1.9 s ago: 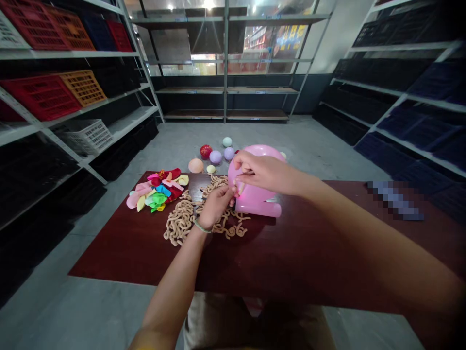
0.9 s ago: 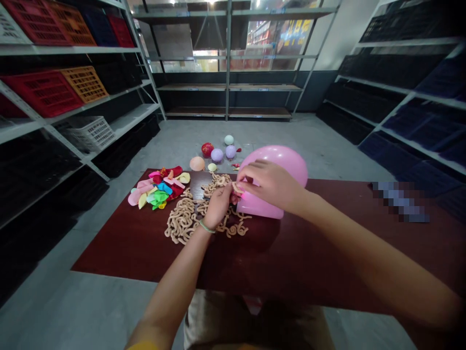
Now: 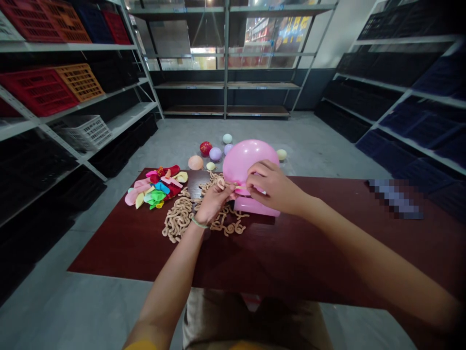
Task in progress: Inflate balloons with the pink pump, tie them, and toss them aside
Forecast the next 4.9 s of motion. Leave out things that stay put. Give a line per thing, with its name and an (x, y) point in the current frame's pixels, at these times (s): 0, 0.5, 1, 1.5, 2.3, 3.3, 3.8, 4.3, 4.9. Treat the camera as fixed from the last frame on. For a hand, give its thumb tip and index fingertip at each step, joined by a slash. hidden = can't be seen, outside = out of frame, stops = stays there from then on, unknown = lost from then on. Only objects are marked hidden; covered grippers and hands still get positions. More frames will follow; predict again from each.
bright pink balloon: (251, 165) (256, 170) (256, 171) (255, 169) (248, 164) (251, 165) (256, 168) (260, 146) (227, 166)
short tan cord: (233, 187) (233, 188) (229, 188) (228, 187) (233, 187) (234, 187) (242, 194) (268, 187) hidden
left hand: (236, 186)/(235, 193) (241, 192)/(238, 191) (236, 189)/(230, 189) (230, 186)/(229, 184) (234, 187)/(231, 188) (233, 186)/(231, 188) (242, 198)/(242, 199) (266, 188)/(247, 161) (241, 163)/(234, 154)
right hand: (249, 188)/(249, 193) (247, 181)/(247, 186) (238, 186)/(241, 188) (237, 182)/(237, 184) (248, 181)/(247, 177) (261, 177)/(277, 153) (277, 173)/(294, 159) unknown

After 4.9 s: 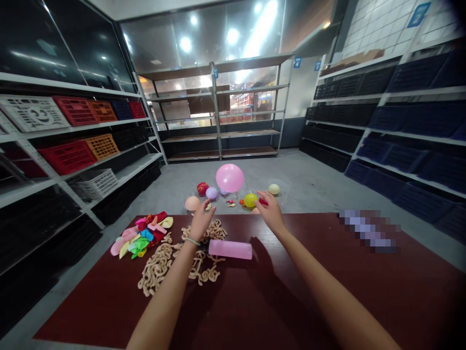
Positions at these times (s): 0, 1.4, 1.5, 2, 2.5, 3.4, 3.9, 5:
pale pink balloon: hidden (150, 224) (153, 221) (161, 227) (212, 240) (233, 244) (218, 235) (174, 228)
left hand: (216, 207)/(212, 199) (155, 225)/(158, 220) (159, 225)/(161, 221) (163, 223)/(166, 225) (215, 229)/(214, 239) (230, 240)/(239, 254) (223, 235)/(228, 232) (180, 223)/(178, 220)
right hand: (256, 200)/(256, 191) (199, 258)/(192, 256) (198, 259)/(192, 256) (198, 258)/(192, 256) (223, 228)/(220, 222) (238, 241)/(237, 242) (231, 251)/(222, 249) (235, 252)/(226, 233)

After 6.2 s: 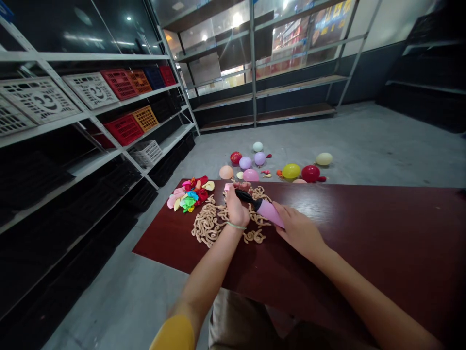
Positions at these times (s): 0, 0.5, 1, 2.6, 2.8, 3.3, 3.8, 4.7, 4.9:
pale pink balloon: (228, 189) (184, 190) (209, 187) hidden (188, 187) (204, 183) (181, 195) (186, 200) (192, 189)
pink hand pump: (267, 210) (262, 211) (262, 215) (260, 215) (266, 214) (258, 213) (272, 207) (284, 205) (266, 209)
left hand: (233, 184)/(238, 186) (203, 183)/(205, 189) (227, 187)/(230, 195) unknown
right hand: (278, 222)/(273, 204) (277, 223)/(274, 209) (271, 227)/(272, 213) (270, 229)/(269, 211) (276, 227)/(273, 208) (268, 231)/(264, 210) (287, 216)/(286, 202) (310, 195)/(312, 200) (291, 203)/(292, 207)

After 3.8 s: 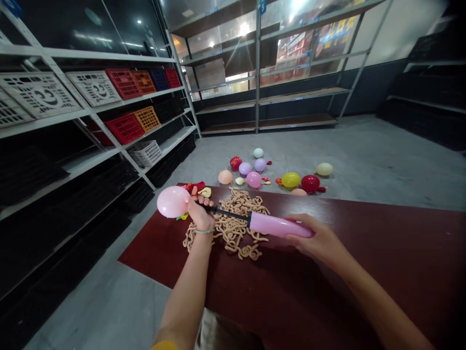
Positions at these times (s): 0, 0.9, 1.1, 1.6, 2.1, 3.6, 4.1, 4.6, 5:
pale pink balloon: (174, 202) (180, 208) (187, 197) (182, 201) (188, 199) (200, 202) (201, 197) (180, 198) (186, 194)
pink hand pump: (270, 225) (286, 222) (266, 225) (291, 223) (274, 223) (285, 216) (283, 217) (286, 215) (271, 225)
left hand: (195, 193)/(196, 200) (206, 198)/(208, 204) (215, 199)/(217, 206) (210, 196)/(213, 203) (215, 196)/(217, 202) (228, 194)/(234, 198) (234, 197)/(237, 193) (208, 196)/(212, 199) (216, 191)/(222, 199)
right hand: (285, 234)/(285, 218) (311, 212)/(312, 216) (290, 219)/(291, 223) (319, 211)/(319, 217) (299, 215)/(299, 221) (315, 208)/(313, 211) (311, 213)/(310, 215) (320, 210)/(319, 210) (285, 239)/(277, 216)

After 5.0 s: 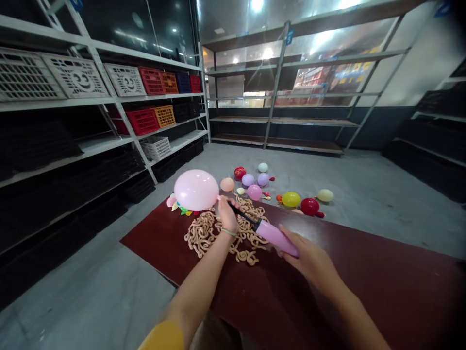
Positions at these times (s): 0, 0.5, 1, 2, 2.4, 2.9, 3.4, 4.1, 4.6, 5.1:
pale pink balloon: (197, 191) (190, 192) (218, 182) (201, 183) (186, 193) (196, 192) (208, 187) (204, 195) (186, 195) (197, 186)
pink hand pump: (271, 234) (281, 233) (270, 236) (273, 233) (275, 235) (281, 229) (270, 230) (271, 231) (274, 232) (275, 227)
left hand: (225, 193)/(229, 201) (216, 192)/(221, 199) (239, 197)/(245, 207) (228, 193)/(233, 200) (219, 193)/(224, 199) (225, 196)/(228, 199) (239, 199)/(243, 206) (239, 200)/(244, 206) (219, 194)/(223, 200) (226, 192)/(232, 198)
right hand: (283, 250)/(278, 227) (299, 242)/(292, 227) (281, 248)/(280, 234) (289, 245)/(284, 229) (291, 247)/(287, 230) (296, 242)/(292, 224) (281, 242)/(280, 225) (282, 245)/(282, 229) (288, 245)/(286, 229) (289, 241)/(288, 225)

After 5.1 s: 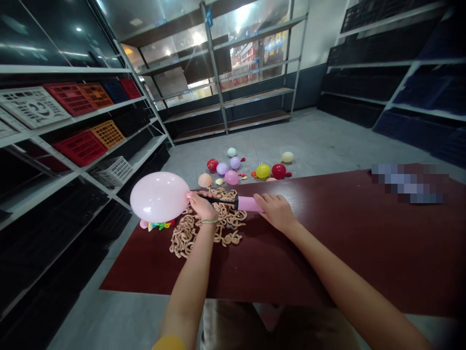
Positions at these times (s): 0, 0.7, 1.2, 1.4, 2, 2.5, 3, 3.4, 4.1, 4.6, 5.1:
pale pink balloon: (160, 197) (170, 165) (186, 182) (182, 182) (169, 189) (171, 201) (159, 202) (168, 205) (143, 209) (153, 189) (222, 160)
pink hand pump: (247, 203) (240, 211) (246, 214) (246, 219) (244, 194) (248, 198) (252, 198) (243, 203) (247, 197) (237, 210) (247, 209)
left hand: (193, 191)/(200, 194) (201, 180)/(208, 187) (217, 184)/(221, 190) (209, 185)/(214, 191) (205, 189)/(212, 192) (209, 191)/(216, 194) (196, 196)/(202, 198) (209, 194)/(216, 198) (181, 196)/(190, 199) (200, 188)/(208, 198) (230, 195)/(231, 200)
right hand: (261, 209)/(256, 196) (250, 225)/(245, 203) (250, 228)/(247, 202) (256, 234)/(249, 208) (257, 196)/(252, 187) (258, 202)/(254, 191) (265, 199)/(257, 189) (253, 206)/(245, 194) (253, 205)/(251, 190) (241, 216)/(238, 201) (261, 193)/(261, 179)

